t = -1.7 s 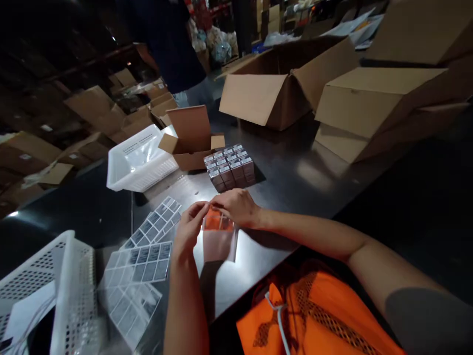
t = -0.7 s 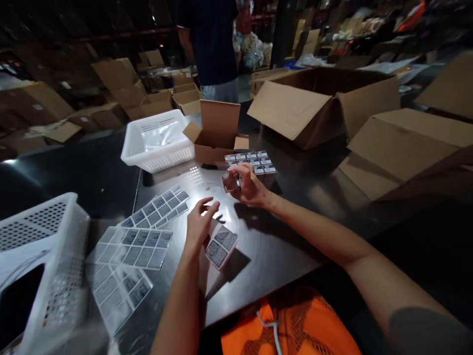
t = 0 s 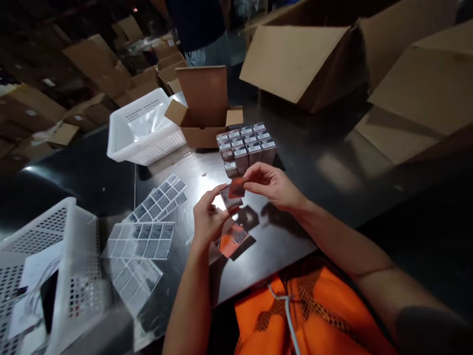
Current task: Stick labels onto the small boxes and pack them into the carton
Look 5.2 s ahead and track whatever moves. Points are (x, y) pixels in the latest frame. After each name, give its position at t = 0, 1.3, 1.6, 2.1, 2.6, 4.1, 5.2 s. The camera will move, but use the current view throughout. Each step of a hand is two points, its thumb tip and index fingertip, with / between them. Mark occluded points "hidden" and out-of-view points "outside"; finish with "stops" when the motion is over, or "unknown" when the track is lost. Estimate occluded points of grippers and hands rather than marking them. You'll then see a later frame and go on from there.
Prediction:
short label sheet with white backing: (228, 240) (234, 242) (226, 237) (216, 232) (210, 236) (233, 241) (232, 248)
small dark product box: (230, 198) (237, 201) (218, 192) (203, 189) (188, 190) (233, 195) (235, 196)
left hand: (236, 206)/(225, 187) (241, 210)/(232, 191) (226, 198)/(212, 185) (211, 193)/(194, 185) (195, 190)/(177, 186) (235, 206)/(220, 188) (237, 211)/(220, 186)
right hand: (240, 187)/(245, 178) (242, 198)/(248, 174) (238, 194)/(252, 170) (224, 216)/(221, 211) (215, 228)/(214, 234) (240, 191)/(249, 169) (238, 208)/(230, 178)

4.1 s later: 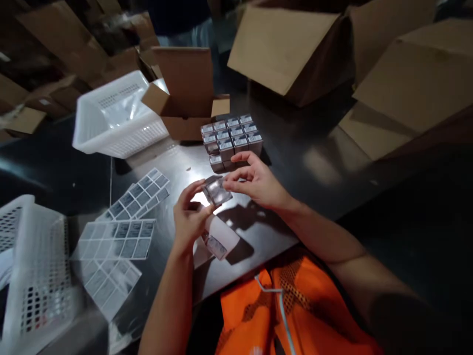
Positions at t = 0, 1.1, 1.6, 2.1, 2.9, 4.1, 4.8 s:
short label sheet with white backing: (216, 240) (214, 247) (216, 250) (216, 248) (225, 252) (217, 258) (194, 232)
small dark product box: (217, 191) (218, 192) (222, 194) (217, 192) (232, 202) hidden hidden
small open cardboard carton: (188, 104) (188, 104) (188, 104) (176, 92) (333, 129) stops
left hand: (219, 204)/(203, 184) (221, 208)/(204, 182) (221, 202)/(216, 191) (216, 196)/(212, 187) (224, 203)/(224, 192) (216, 196)/(216, 188) (153, 188)/(168, 184)
right hand: (222, 188)/(233, 164) (220, 206)/(214, 174) (225, 190)/(215, 164) (153, 77)/(157, 68) (290, 193)/(280, 158) (291, 160)/(296, 152) (196, 224)/(185, 205)

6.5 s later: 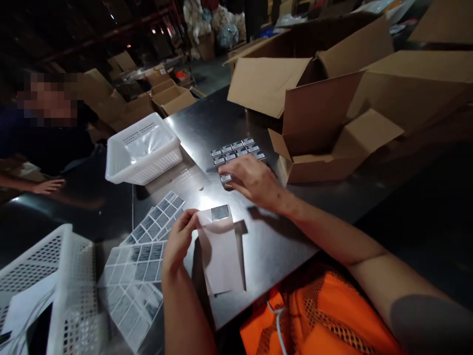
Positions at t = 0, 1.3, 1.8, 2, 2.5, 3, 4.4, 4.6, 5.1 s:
short label sheet with white backing: (221, 248) (225, 255) (226, 253) (228, 254) (217, 245) (214, 244) (229, 255) stops
small dark product box: (238, 176) (226, 210) (227, 210) (228, 210) (195, 203) (195, 203) (227, 213) stops
left hand: (202, 215)/(201, 216) (232, 216)/(217, 201) (232, 215)/(219, 201) (232, 216)/(219, 201) (206, 206)/(184, 201) (206, 205)/(183, 203) (236, 218)/(219, 199) stops
right hand: (226, 184)/(219, 174) (234, 205)/(235, 184) (234, 205)/(236, 183) (232, 206)/(236, 185) (226, 219)/(224, 198) (222, 230)/(223, 234) (237, 201)/(240, 181) stops

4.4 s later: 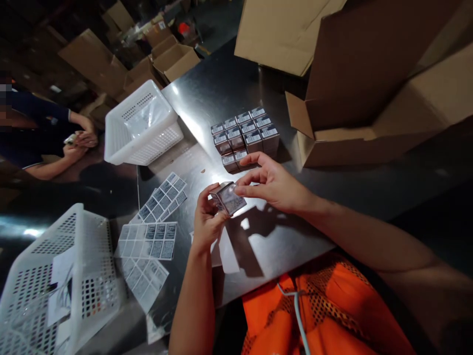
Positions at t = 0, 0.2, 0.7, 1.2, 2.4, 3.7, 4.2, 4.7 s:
small dark product box: (229, 199) (230, 200) (229, 200) (229, 201) (321, 132) hidden hidden hidden
long sheet of dark labels: (147, 241) (147, 241) (147, 241) (147, 241) (147, 241) (147, 241) (156, 240) (155, 234)
left hand: (234, 210)/(217, 186) (234, 210)/(217, 186) (234, 211)/(217, 186) (235, 212)/(220, 187) (194, 191)/(195, 185) unknown
right hand: (233, 193)/(241, 166) (235, 192)/(240, 166) (234, 193)/(242, 166) (231, 202)/(239, 164) (315, 126)/(312, 114) (207, 223)/(209, 207) (216, 220)/(211, 215) (220, 203)/(215, 198)

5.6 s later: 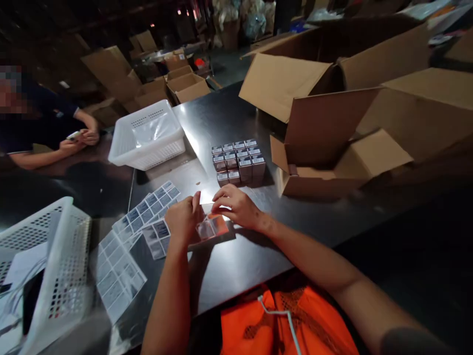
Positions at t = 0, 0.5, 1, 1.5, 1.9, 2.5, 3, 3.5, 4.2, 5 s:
small dark product box: (245, 170) (246, 171) (207, 197) (217, 202) (219, 204) (221, 204) (221, 205) (221, 205) (220, 205) (185, 189)
long sheet of dark labels: (185, 232) (188, 241) (196, 244) (191, 239) (192, 238) (193, 238) (194, 237) (195, 237) (195, 237) (185, 235)
left hand: (198, 194)/(195, 210) (190, 195)/(205, 212) (217, 207)/(210, 196) (216, 210)/(210, 193) (219, 213)/(214, 194) (220, 214)/(215, 194) (220, 214)/(215, 194) (221, 214)/(216, 194) (220, 214)/(216, 195) (192, 197)/(174, 186)
right hand: (214, 209)/(214, 212) (249, 167)/(233, 151) (218, 206)/(208, 208) (223, 198)/(227, 179) (222, 203)/(229, 181) (222, 204)/(230, 182) (222, 204)/(230, 183) (223, 204)/(232, 183) (222, 204)/(231, 182) (209, 231)/(203, 222)

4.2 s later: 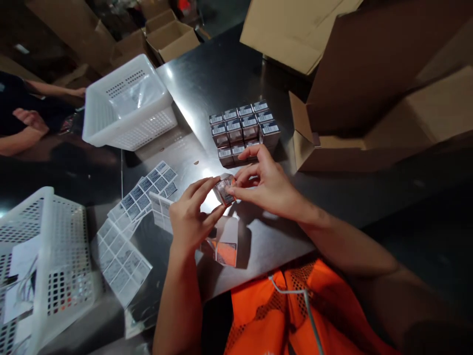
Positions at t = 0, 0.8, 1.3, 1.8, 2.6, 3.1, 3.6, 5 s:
small dark product box: (225, 189) (179, 172) (182, 174) (184, 174) (180, 177) (176, 175) (207, 188) (222, 192)
long sheet of dark labels: (198, 229) (185, 228) (184, 230) (183, 228) (186, 227) (178, 228) (205, 239) (213, 240)
left hand: (226, 201)/(219, 178) (190, 181)/(165, 169) (190, 179)/(170, 175) (191, 178)/(172, 176) (186, 181)/(168, 179) (182, 177)/(165, 175) (216, 200)/(198, 180) (221, 204)/(210, 181)
right hand: (228, 190)/(238, 161) (214, 221)/(206, 212) (213, 216)/(205, 212) (213, 219)/(206, 217) (211, 212)/(207, 208) (214, 225)/(204, 227) (232, 184)/(232, 164) (229, 186)/(241, 162)

